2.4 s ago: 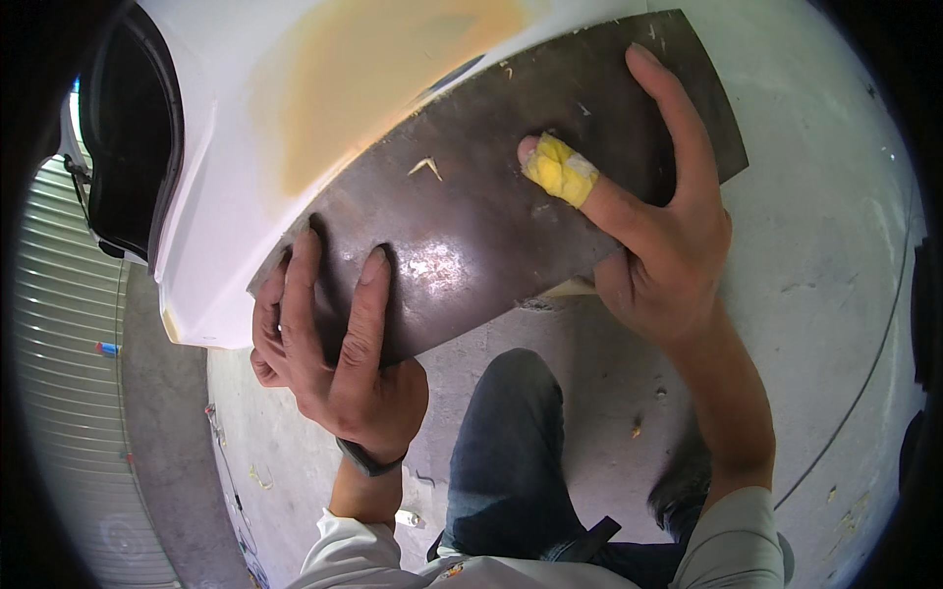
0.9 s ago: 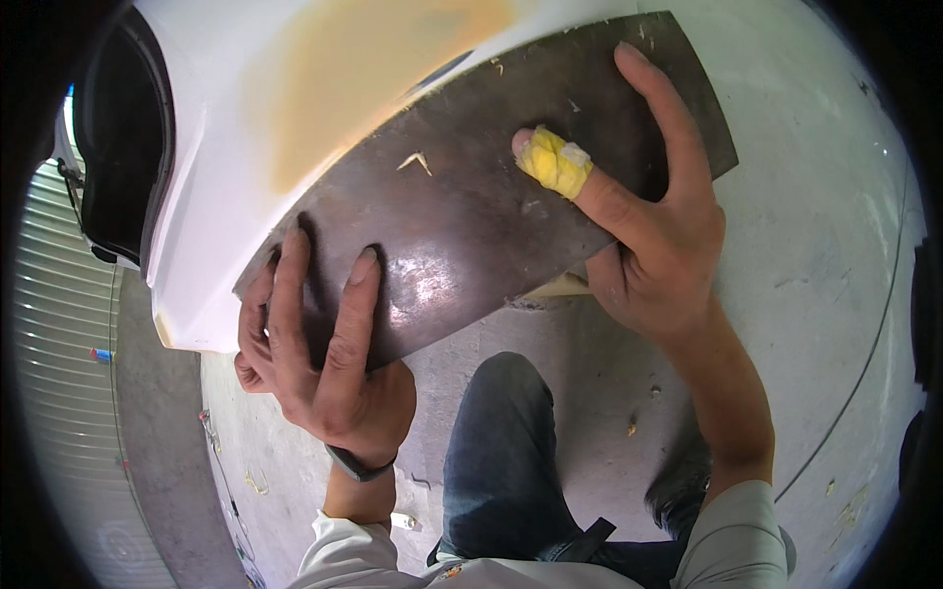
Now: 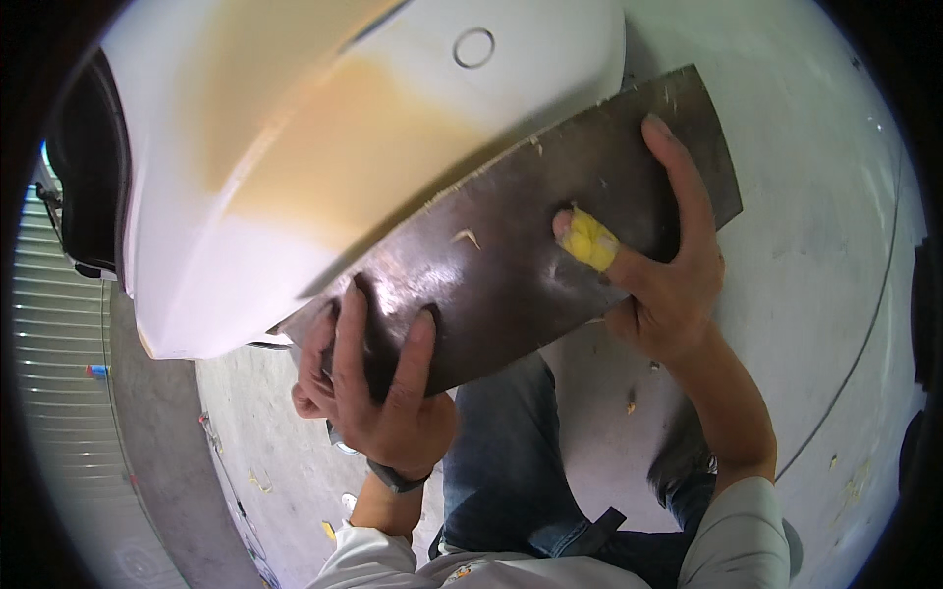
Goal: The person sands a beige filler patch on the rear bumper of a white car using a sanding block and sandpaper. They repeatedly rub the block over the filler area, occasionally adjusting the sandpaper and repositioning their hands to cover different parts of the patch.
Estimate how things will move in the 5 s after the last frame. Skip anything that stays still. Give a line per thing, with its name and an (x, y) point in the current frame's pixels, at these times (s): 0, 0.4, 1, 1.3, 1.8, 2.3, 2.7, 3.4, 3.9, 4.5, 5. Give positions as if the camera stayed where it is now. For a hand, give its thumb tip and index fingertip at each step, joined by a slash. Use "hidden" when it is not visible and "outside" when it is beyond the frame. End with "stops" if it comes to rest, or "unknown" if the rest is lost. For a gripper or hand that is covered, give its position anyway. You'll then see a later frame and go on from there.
long dark metal filler spreader: (516, 243) (455, 158) (511, 232) (542, 262) (468, 169) (503, 223) (542, 263) (639, 338) (613, 287) (442, 166) (478, 200)
small metal putty scraper: (558, 272) (564, 274) (580, 309) (578, 303) (573, 290) (574, 308) (661, 293) (755, 275) (664, 393) (542, 284) (569, 301)
left hand: (398, 371)/(426, 316) (319, 339)/(332, 250) (404, 347)/(432, 292) (429, 372)/(458, 324) (332, 358)/(344, 263) (384, 344)/(410, 293) (432, 369)/(456, 332) (596, 360)/(603, 353) (521, 357)/(535, 331) (306, 347)/(322, 245) (342, 343)/(369, 271)
right hand: (609, 248)/(569, 214) (626, 154)/(560, 122) (616, 234)/(570, 200) (615, 255)/(577, 221) (638, 162)/(568, 129) (618, 231)/(566, 191) (638, 272)/(588, 238) (767, 256)/(760, 246) (702, 365)/(656, 280) (615, 202)/(516, 131) (616, 211)/(534, 158)

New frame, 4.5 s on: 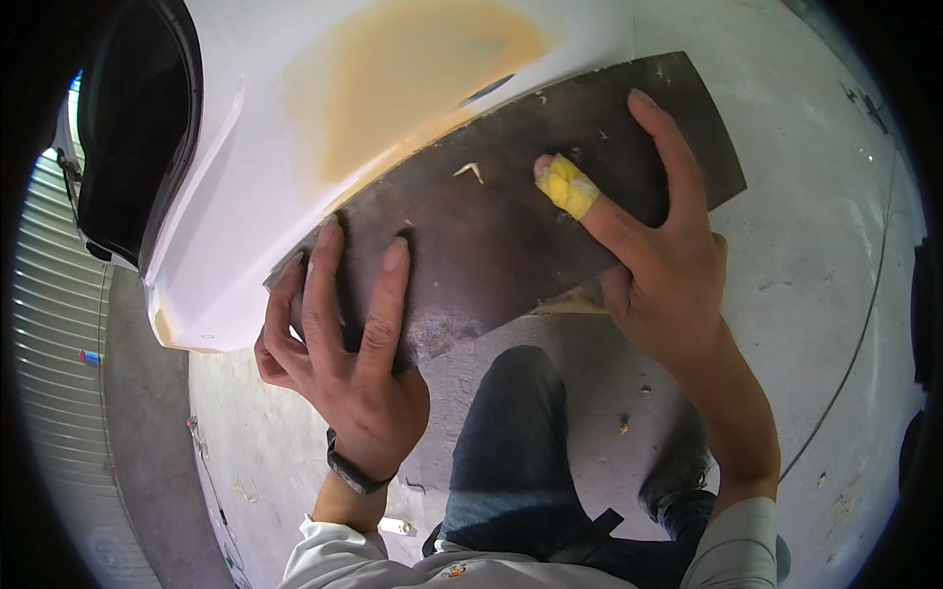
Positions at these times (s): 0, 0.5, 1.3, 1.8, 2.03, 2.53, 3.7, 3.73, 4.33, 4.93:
long dark metal filler spreader: (508, 206) (529, 235) (534, 249) (580, 307) (553, 246) (527, 224) (565, 278) (560, 270) (520, 231) (575, 321)
small metal putty scraper: (575, 302) (592, 317) (591, 320) (591, 319) (591, 319) (592, 318) (618, 356) (615, 352) (591, 331) hidden
left hand: (363, 346)/(403, 257) (392, 346)/(436, 283) (422, 340)/(459, 291) (465, 394)/(495, 354) (410, 373)/(453, 305) (399, 334)/(430, 279) (452, 391)/(489, 339) (437, 386)/(474, 330) (396, 365)/(422, 288) (469, 411)/(503, 378)
right hand: (629, 242)/(566, 186) (628, 249)/(576, 207) (614, 243)/(586, 215) (615, 300)/(608, 266) (630, 255)/(606, 217) (647, 230)/(601, 200) (645, 306)/(608, 272) (643, 298)/(604, 263) (636, 226)/(591, 214) (634, 335)/(605, 310)

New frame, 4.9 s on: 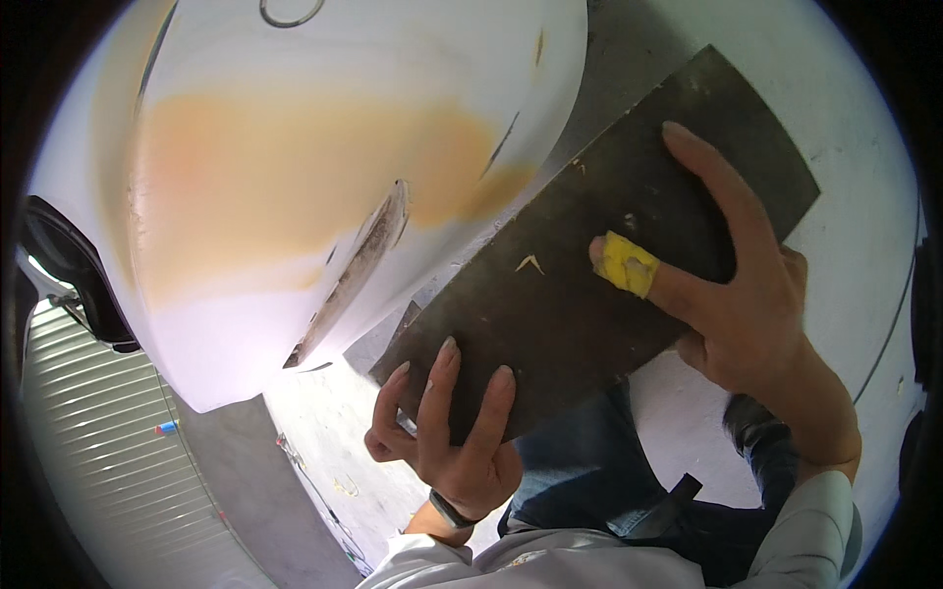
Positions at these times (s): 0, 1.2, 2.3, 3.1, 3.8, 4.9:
long dark metal filler spreader: (589, 265) (719, 275) (736, 246) (687, 316) (677, 206) (725, 199)
small metal putty scraper: hidden (794, 349) (324, 284) outside (784, 197) (528, 144)
left hand: (481, 412)/(509, 366) (653, 351)/(684, 299) (671, 315)/(693, 295) (676, 313)/(689, 290) (637, 254)/(653, 227) (660, 242)/(665, 222)
right hand: (681, 266)/(629, 240) (791, 419)/(778, 398) (328, 392)/(352, 378) (703, 37)/outside (795, 185)/(792, 170) (514, 227)/(526, 208)

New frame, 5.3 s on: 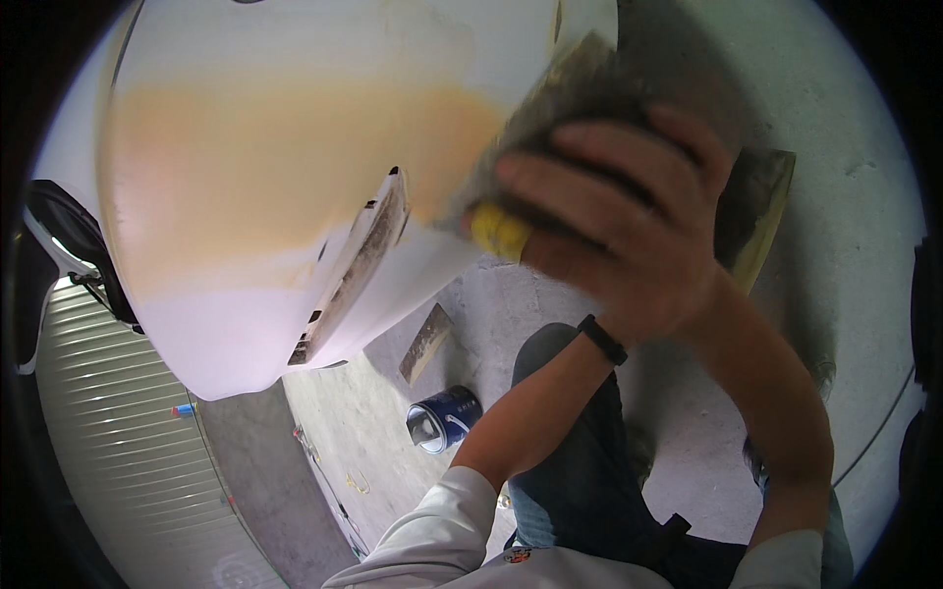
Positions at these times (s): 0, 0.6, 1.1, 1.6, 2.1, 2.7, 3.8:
long dark metal filler spreader: (751, 221) (749, 231) (713, 294) (773, 201) (777, 200) (775, 243) (791, 245)
small metal putty scraper: (557, 140) (545, 157) outside (587, 263) (521, 277) (414, 344) (499, 403)
left hand: (687, 261)/(696, 239) (680, 255)/(694, 236) (709, 271)/(718, 253) (702, 261)/(709, 223) (731, 255)/(737, 242) (750, 257)/(758, 246) (754, 261)/(774, 252)
right hand: (525, 244)/(529, 235) (520, 260)/(527, 245) (655, 66)/(623, 40) (595, 333)/(621, 331) (521, 364)/(533, 340) (449, 339)/(495, 392) (528, 385)/(566, 411)

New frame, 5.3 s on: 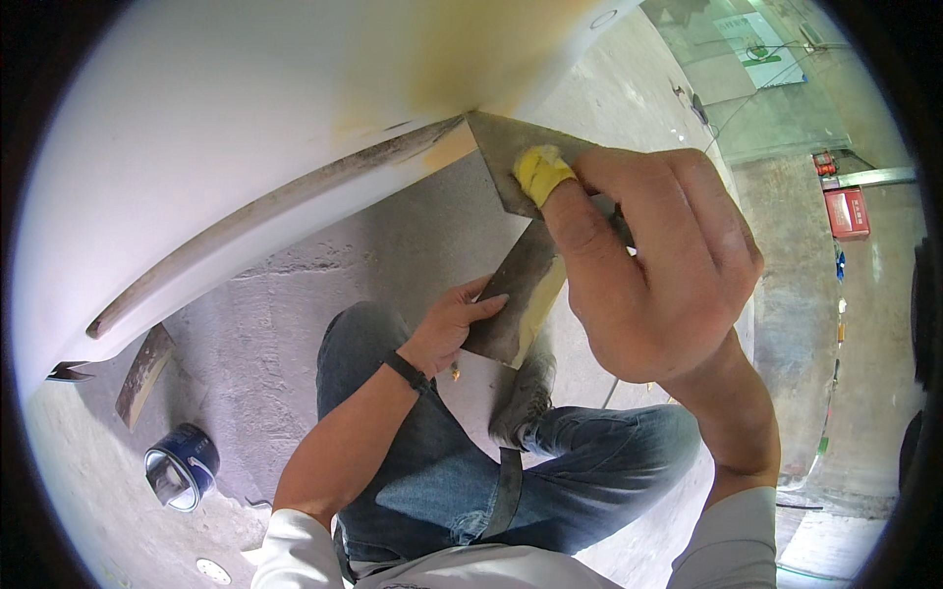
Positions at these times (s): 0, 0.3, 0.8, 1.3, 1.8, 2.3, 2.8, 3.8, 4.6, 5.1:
long dark metal filler spreader: (520, 292) (522, 293) (496, 346) (485, 230) (537, 224) (508, 256) (560, 199) hidden (531, 232) (496, 207)
small metal putty scraper: (523, 159) (549, 176) (520, 250) (593, 287) (459, 216) (415, 173) (479, 191) (485, 217) (598, 244) (500, 262)
left hand: (501, 300)/(510, 285) (504, 299)/(514, 284) (488, 298)/(501, 284) (454, 275)/(466, 256) (466, 288)/(476, 273) (467, 295)/(475, 281) (475, 299)/(482, 283) (454, 294)/(463, 281) (499, 261)/(484, 227) (481, 219)/(462, 192)
right hand: (579, 221)/(581, 187) (573, 183)/(578, 167) (547, 255)/(547, 245) (604, 303)/(600, 296) (484, 219)/(481, 244) (439, 249)/(457, 233) (496, 206)/(500, 182) (491, 268)/(499, 243) (609, 239)/(609, 223) (513, 261)/(510, 248)

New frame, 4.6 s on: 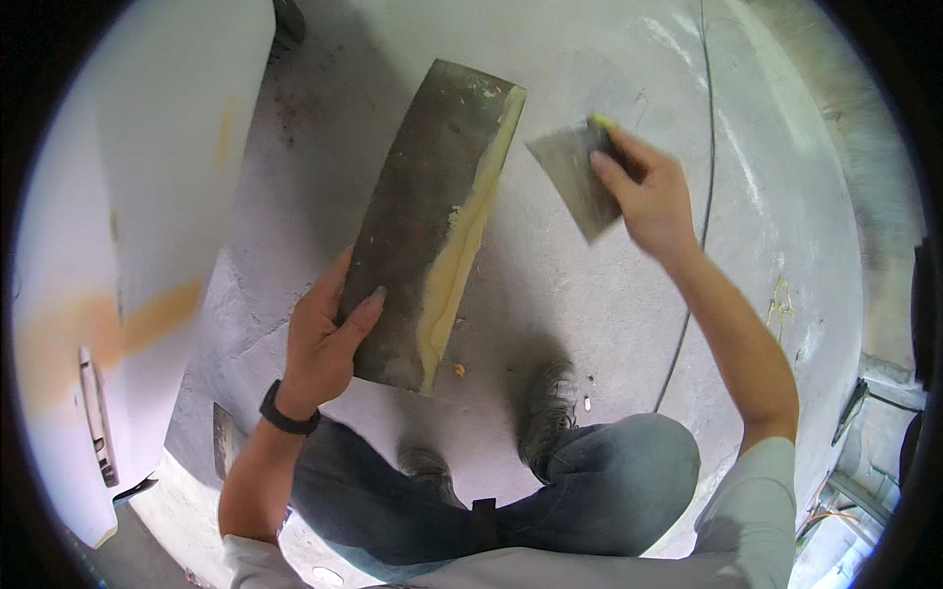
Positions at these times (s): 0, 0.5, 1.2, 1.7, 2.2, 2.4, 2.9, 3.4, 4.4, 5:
long dark metal filler spreader: (435, 221) (392, 203) (367, 372) (351, 367) (358, 365) (359, 368) (363, 354) (351, 351) (448, 310) (532, 372)
small metal putty scraper: (578, 177) (439, 263) (223, 309) (175, 281) (202, 280) (227, 278) (217, 262) (243, 225) (506, 283) (545, 492)
left hand: (378, 298)/(367, 248) (362, 238)/(342, 210) (349, 384)/(344, 359) (335, 399)/(334, 374) (341, 392)/(340, 366) (339, 390)/(339, 364) (345, 383)/(343, 357) (333, 384)/(332, 358) (385, 365)/(392, 319) (513, 301)/(535, 302)
right hand: (586, 165)/(588, 134) (457, 253)/(452, 235) (263, 338)/(246, 337) (211, 325)/(206, 322) (216, 322)/(211, 320) (240, 320)/(233, 321) (233, 300)/(215, 301) (266, 262)/(247, 267) (523, 277)/(516, 242) (555, 418)/(536, 373)

